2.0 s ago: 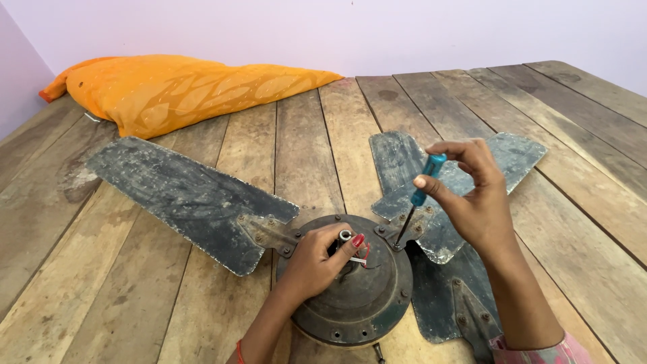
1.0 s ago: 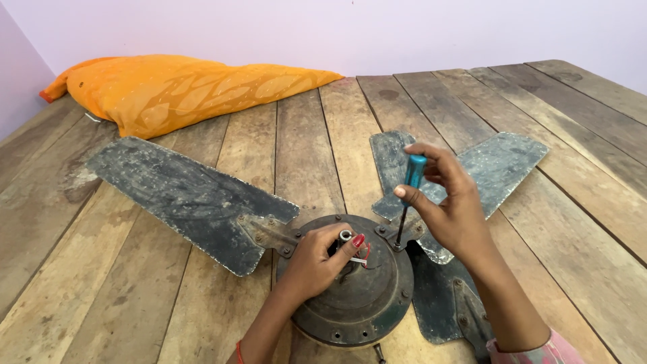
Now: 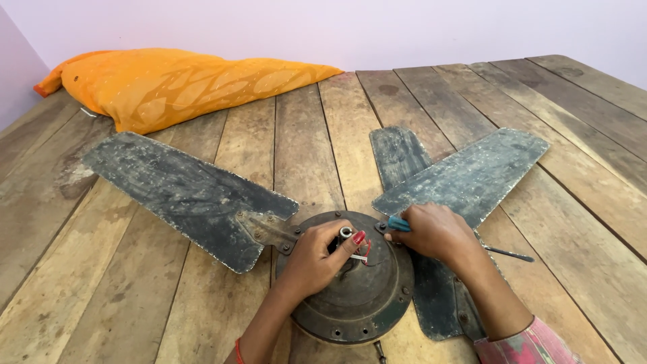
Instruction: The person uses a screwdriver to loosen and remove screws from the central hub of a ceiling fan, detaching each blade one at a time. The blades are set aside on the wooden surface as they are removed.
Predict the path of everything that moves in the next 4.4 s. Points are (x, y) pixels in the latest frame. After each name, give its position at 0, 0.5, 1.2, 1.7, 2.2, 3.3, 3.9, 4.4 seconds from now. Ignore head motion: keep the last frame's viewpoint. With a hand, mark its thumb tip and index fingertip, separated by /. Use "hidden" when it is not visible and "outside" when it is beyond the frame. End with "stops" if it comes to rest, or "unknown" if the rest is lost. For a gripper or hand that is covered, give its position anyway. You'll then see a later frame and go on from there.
blue-handled screwdriver: (447, 237) (444, 234) (452, 227) (452, 308) outside outside (456, 248) (419, 194)
left hand: (361, 234)/(350, 248) (362, 235)/(353, 247) (362, 236)/(355, 249) (365, 237)/(361, 241) (365, 237)/(359, 243) (365, 237)/(361, 242) (364, 241)/(360, 244) (364, 242)/(358, 239)
right hand: (389, 239)/(411, 231) (401, 240)/(392, 221) (403, 234)/(393, 208) (401, 325)/(390, 304) outside outside (426, 244)/(441, 242) (406, 165)/(418, 180)

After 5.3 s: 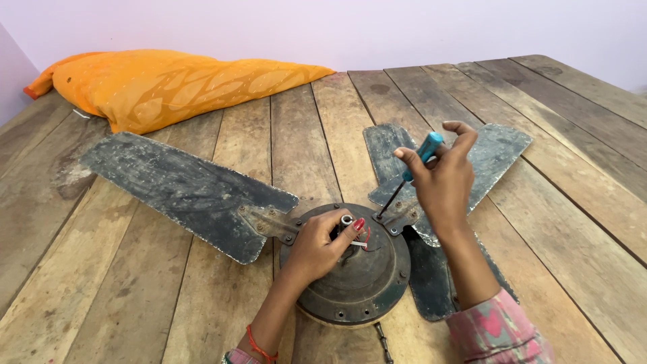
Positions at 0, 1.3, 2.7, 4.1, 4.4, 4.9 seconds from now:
blue-handled screwdriver: (409, 174) (395, 166) (392, 171) (397, 170) (397, 166) (395, 161)
left hand: (359, 225)/(353, 220) (361, 225)/(355, 228) (360, 225)/(352, 235) stops
right hand: (396, 147)/(439, 131) (398, 152)/(402, 112) (388, 148)/(397, 131) (395, 147)/(400, 130) (396, 142)/(410, 122) (382, 155)/(400, 115)

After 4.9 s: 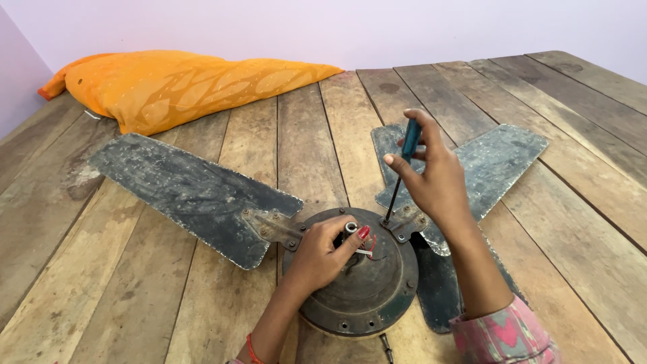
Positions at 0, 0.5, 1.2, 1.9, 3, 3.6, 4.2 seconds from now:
blue-handled screwdriver: (403, 165) (437, 179) (428, 208) (428, 209) (426, 205) (427, 206) (421, 207)
right hand: (390, 159)/(408, 118) (397, 169)/(399, 160) (382, 222)/(396, 210) (381, 224)/(385, 204) (387, 226)/(385, 208) (381, 223)/(394, 210) (386, 227)/(385, 205)

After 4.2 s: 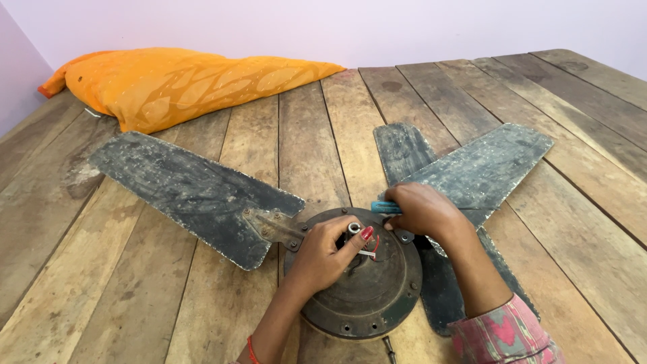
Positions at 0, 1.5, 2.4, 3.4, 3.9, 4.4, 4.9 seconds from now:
right hand: (389, 228)/(388, 206) (400, 222)/(386, 209) (399, 225)/(386, 209) (399, 228)/(387, 212) (388, 227)/(399, 216) (398, 224)/(388, 210) (388, 227)/(392, 215)

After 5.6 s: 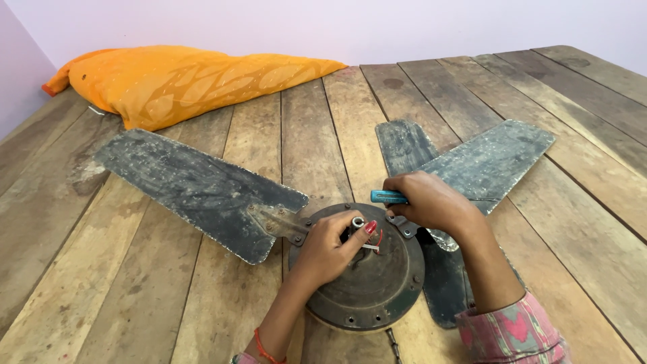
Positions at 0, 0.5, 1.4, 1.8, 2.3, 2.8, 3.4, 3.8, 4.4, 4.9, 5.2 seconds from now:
blue-handled screwdriver: (427, 198) (454, 269) outside (444, 363) (457, 328) (517, 243) (517, 227) (547, 233) (531, 243) (514, 240) (510, 234)
worn dark fan blade: (473, 175) (473, 175) (473, 175) (473, 175) (473, 175) (473, 175) (477, 183) (490, 169) (449, 204) (440, 219) (438, 221)
small dark screw: (390, 213) hidden hidden hidden outside stops
left hand: (371, 226)/(365, 222) (374, 231)/(366, 223) (374, 226)/(367, 230) (373, 224)/(369, 231) (372, 226)/(370, 233) (369, 227)/(367, 233) stops
right hand: (389, 215)/(391, 199) (409, 285)/(414, 267) outside outside (416, 343)/(426, 322) (481, 207)/(491, 225) (496, 200)/(503, 202) (530, 198)/(536, 193) (500, 219)/(496, 208) (485, 229)/(484, 222) (481, 233)/(489, 227)

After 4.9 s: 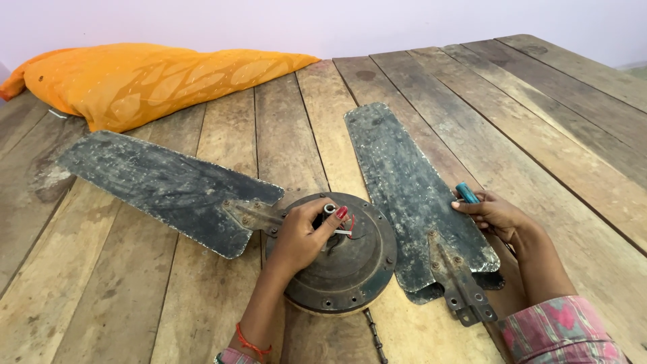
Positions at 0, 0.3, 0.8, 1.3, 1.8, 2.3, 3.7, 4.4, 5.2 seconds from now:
blue-handled screwdriver: (480, 214) (477, 209) (466, 205) (467, 203) (467, 202) (469, 197) (386, 211) (395, 225) (437, 244)
ceiling fan motor hub with blade: (332, 252) (332, 252) (332, 252) (332, 252) (332, 252) (332, 252) (331, 257) (334, 263) (339, 271)
left hand: (344, 210)/(343, 220) (344, 210)/(341, 220) (343, 209)/(343, 221) (342, 210)/(341, 220) (343, 210)/(342, 221) (342, 210)/(343, 221) (339, 215)/(332, 209) (346, 226)/(346, 218) (347, 235)/(354, 232)
right hand: (454, 206)/(453, 200) (450, 211)/(457, 204) (446, 211)/(455, 205) (446, 211)/(455, 207) (445, 212)/(456, 201) (447, 208)/(458, 196) (362, 222)/(371, 213) (369, 240)/(387, 223) (376, 265)/(393, 237)

